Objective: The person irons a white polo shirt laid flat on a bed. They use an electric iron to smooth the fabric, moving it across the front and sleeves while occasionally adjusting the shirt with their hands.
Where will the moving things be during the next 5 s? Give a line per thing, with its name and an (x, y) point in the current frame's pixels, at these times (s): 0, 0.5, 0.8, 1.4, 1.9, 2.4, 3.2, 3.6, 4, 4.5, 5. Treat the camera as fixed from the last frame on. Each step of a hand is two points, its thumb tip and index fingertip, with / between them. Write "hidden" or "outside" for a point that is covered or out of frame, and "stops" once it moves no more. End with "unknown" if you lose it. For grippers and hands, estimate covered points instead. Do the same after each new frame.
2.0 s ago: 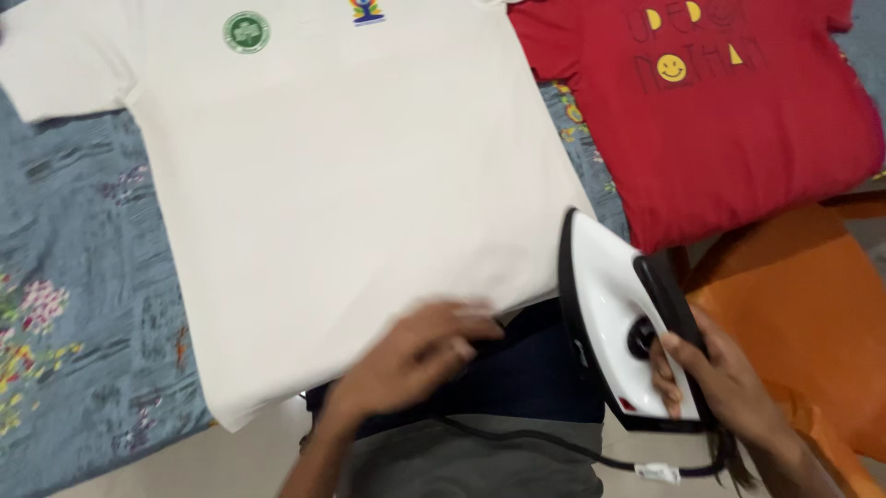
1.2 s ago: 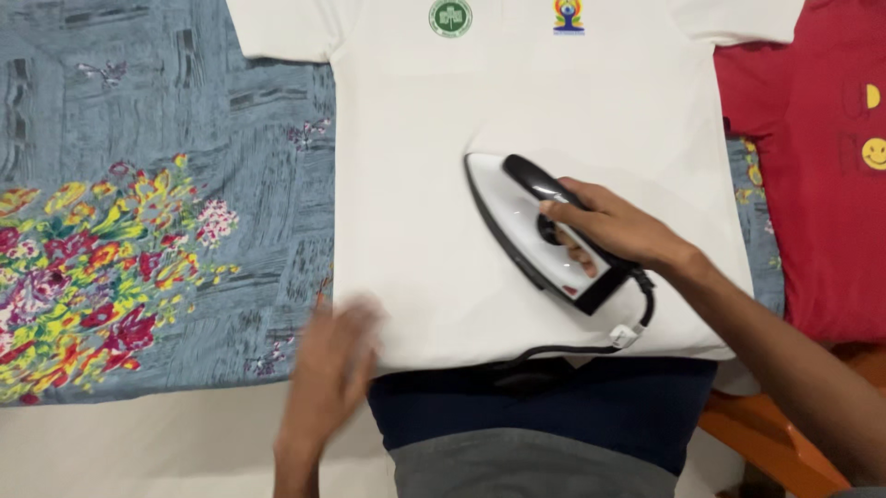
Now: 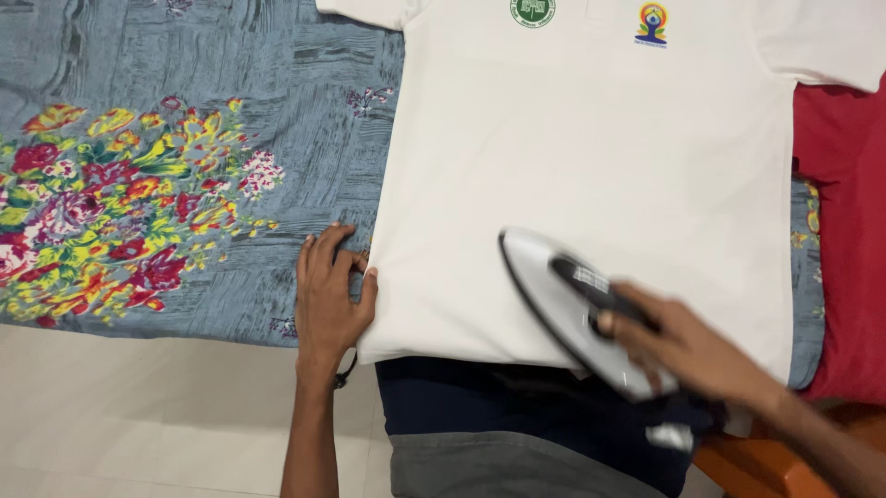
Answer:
black and white electric iron: (592, 315) (537, 176) (502, 330) (504, 304) (427, 322) (427, 272) (411, 279) (427, 344) (580, 364) (795, 448) (750, 384)
left hand: (369, 273)/(360, 270) (368, 276)/(359, 270) (354, 273)/(354, 262) (357, 344)/(342, 315) (435, 393)/(412, 355) (434, 391)/(413, 347) (390, 368)/(396, 363) (360, 384)/(369, 387) (380, 379)/(381, 392) (523, 321)/(515, 267) (500, 342)/(499, 288)
right hand: (595, 317)/(590, 301) (536, 159)/(539, 174) (524, 359)/(513, 342) (515, 300)/(516, 313) (438, 295)/(421, 301) (444, 242)/(430, 255) (425, 252)/(413, 265) (419, 349)/(420, 365) (583, 368)/(564, 370) (842, 466)/(798, 450) (785, 373)/(744, 374)

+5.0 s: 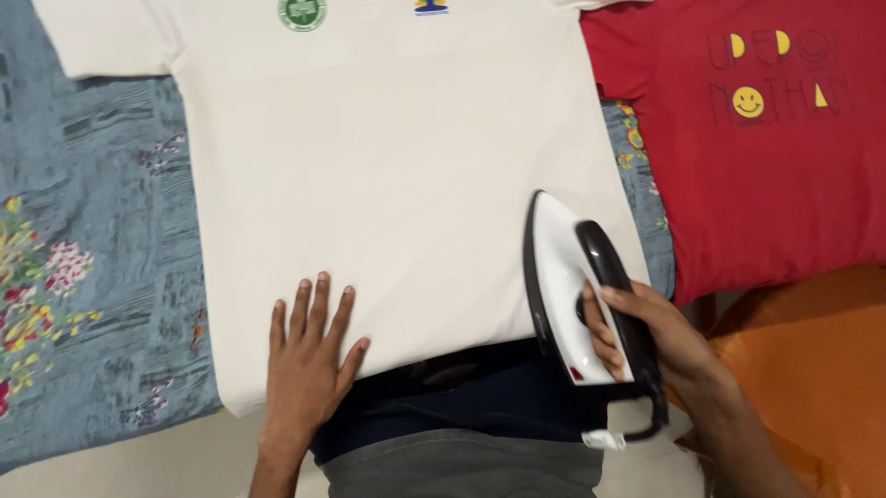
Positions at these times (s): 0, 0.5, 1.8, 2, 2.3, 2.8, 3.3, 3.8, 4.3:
black and white electric iron: (587, 304) (503, 164) (589, 235) (512, 188) (383, 77) outside outside (305, 105) (629, 328)
left hand: (367, 341)/(349, 289) (362, 347)/(343, 300) (267, 239)/(232, 200) (261, 235)/(230, 201) (255, 227)/(218, 191) (252, 227)/(212, 189) (241, 223)/(204, 190) (233, 213)/(195, 179) (403, 246)/(386, 184)
right hand: (609, 285)/(583, 296) (506, 128)/(503, 154) (589, 232)/(603, 168) (512, 174)/(509, 112) (372, 53)/outside outside outside (285, 72)/outside (642, 331)/(641, 261)

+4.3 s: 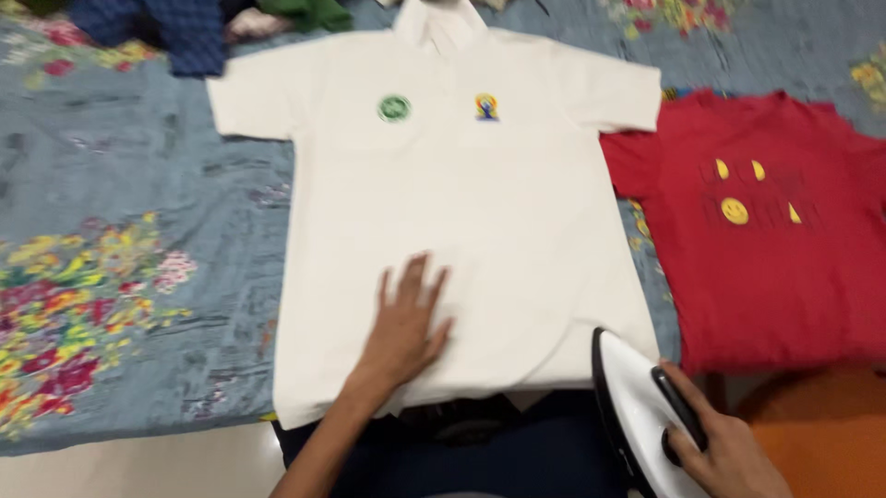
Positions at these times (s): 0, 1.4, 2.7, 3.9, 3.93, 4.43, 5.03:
black and white electric iron: (655, 426) (594, 307) (396, 232) (334, 199) (333, 205) (335, 258) (346, 294)
left hand: (449, 325)/(441, 272) (481, 424)/(494, 396) (291, 213)/(265, 179) (282, 213)/(262, 180) stops
right hand: (669, 430)/(661, 360) (602, 318)/(614, 248) (407, 220)/(356, 175) (335, 194)/(305, 138) (334, 198)/(304, 141) (342, 257)/(303, 200) (363, 296)/(311, 247)

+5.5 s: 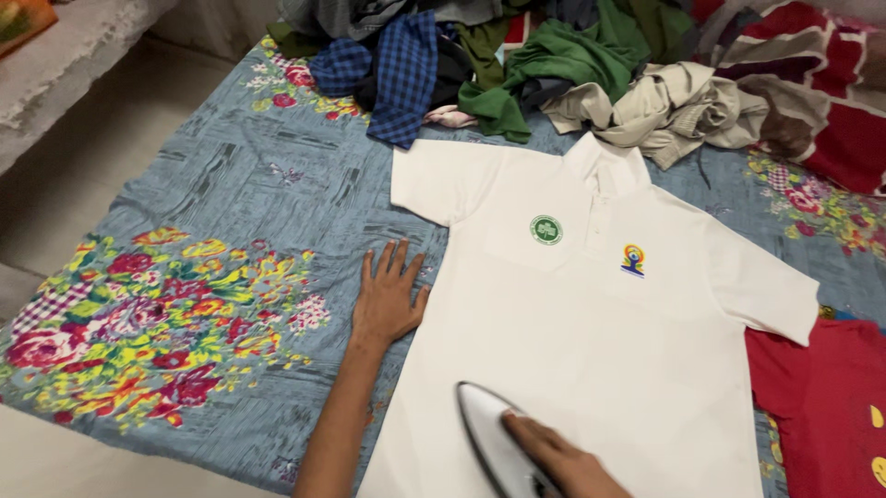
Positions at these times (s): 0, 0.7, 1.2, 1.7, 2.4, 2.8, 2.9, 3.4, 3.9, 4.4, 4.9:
black and white electric iron: (509, 450) (589, 454) (574, 453) outside (550, 445) (681, 450) (649, 442) outside outside outside outside
left hand: (425, 289)/(420, 253) (421, 289)/(416, 254) (423, 285)/(420, 251) (428, 289)/(424, 254) (422, 285)/(418, 250) (425, 288)/(421, 254) (423, 289)/(419, 254) (421, 285)/(417, 251) (417, 401)/(397, 364) outside/(350, 494) outside/(337, 486)
right hand: (534, 479)/(512, 414) (619, 483)/(606, 427) outside/(590, 420) outside/(722, 481) outside/(581, 426) (716, 485)/(690, 394) (680, 475)/(650, 386) outside/(699, 440) outside outside/(535, 483) outside

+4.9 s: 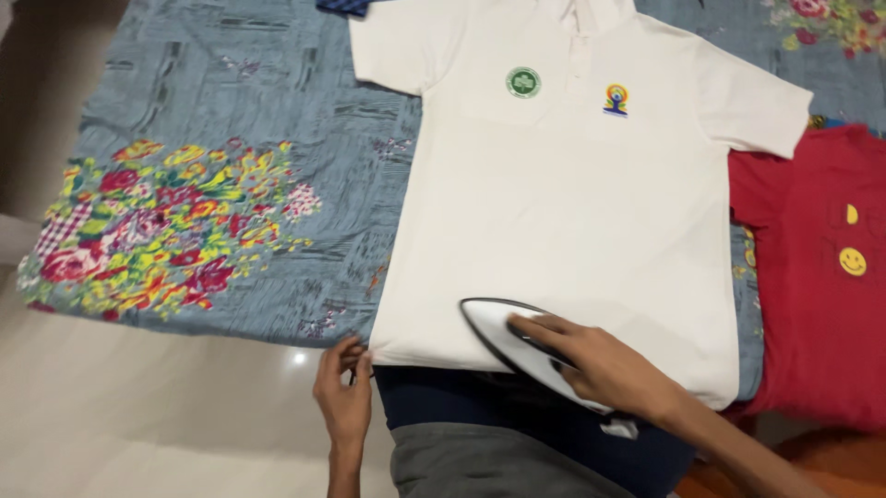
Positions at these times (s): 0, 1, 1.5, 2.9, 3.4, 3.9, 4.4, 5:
black and white electric iron: (537, 350) (576, 276) (565, 331) (679, 286) (701, 374) (697, 299) (560, 241) (453, 196)
left hand: (365, 356)/(354, 340) (400, 290)/(404, 259) (395, 293)/(399, 259) (507, 319)/(505, 270) (446, 360)/(444, 315) (418, 249)/(404, 213) (408, 247)/(400, 212) (401, 246)/(396, 212)
right hand: (569, 366)/(510, 312) (588, 274)/(564, 209) (586, 329)/(521, 289) (684, 284)/(691, 214) (716, 395)/(723, 307) (703, 299)/(713, 229) (566, 244)/(542, 179) (456, 191)/(457, 118)

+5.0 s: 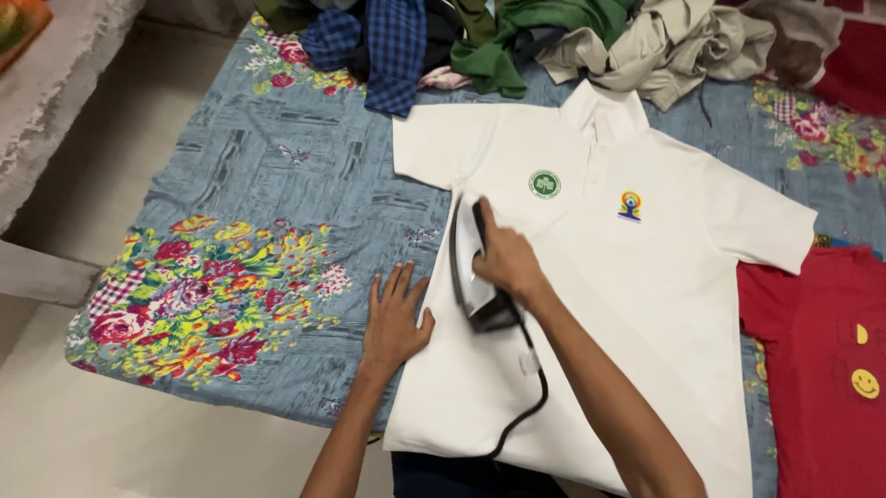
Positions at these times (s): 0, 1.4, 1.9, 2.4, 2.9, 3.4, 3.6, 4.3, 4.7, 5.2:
black and white electric iron: (479, 266) (464, 351) (462, 369) (449, 357) (447, 371) (442, 365) (454, 394) (719, 469) (712, 428) (710, 405)
left hand: (426, 309)/(423, 276) (423, 446)/(401, 433) (407, 440)/(405, 456) (409, 445)/(412, 452) (410, 444)/(410, 446) outside/(436, 484) outside (535, 443)/(522, 391) (515, 433)/(502, 386) (509, 428)/(499, 385)
right hand: (482, 261)/(488, 194) (463, 353)/(490, 313) (467, 376)/(476, 354) (460, 361)/(472, 327) (453, 377)/(453, 364) (434, 371)/(446, 357) (469, 425)/(477, 386) (736, 489)/(745, 469) (718, 440)/(743, 408) (724, 417)/(750, 360)

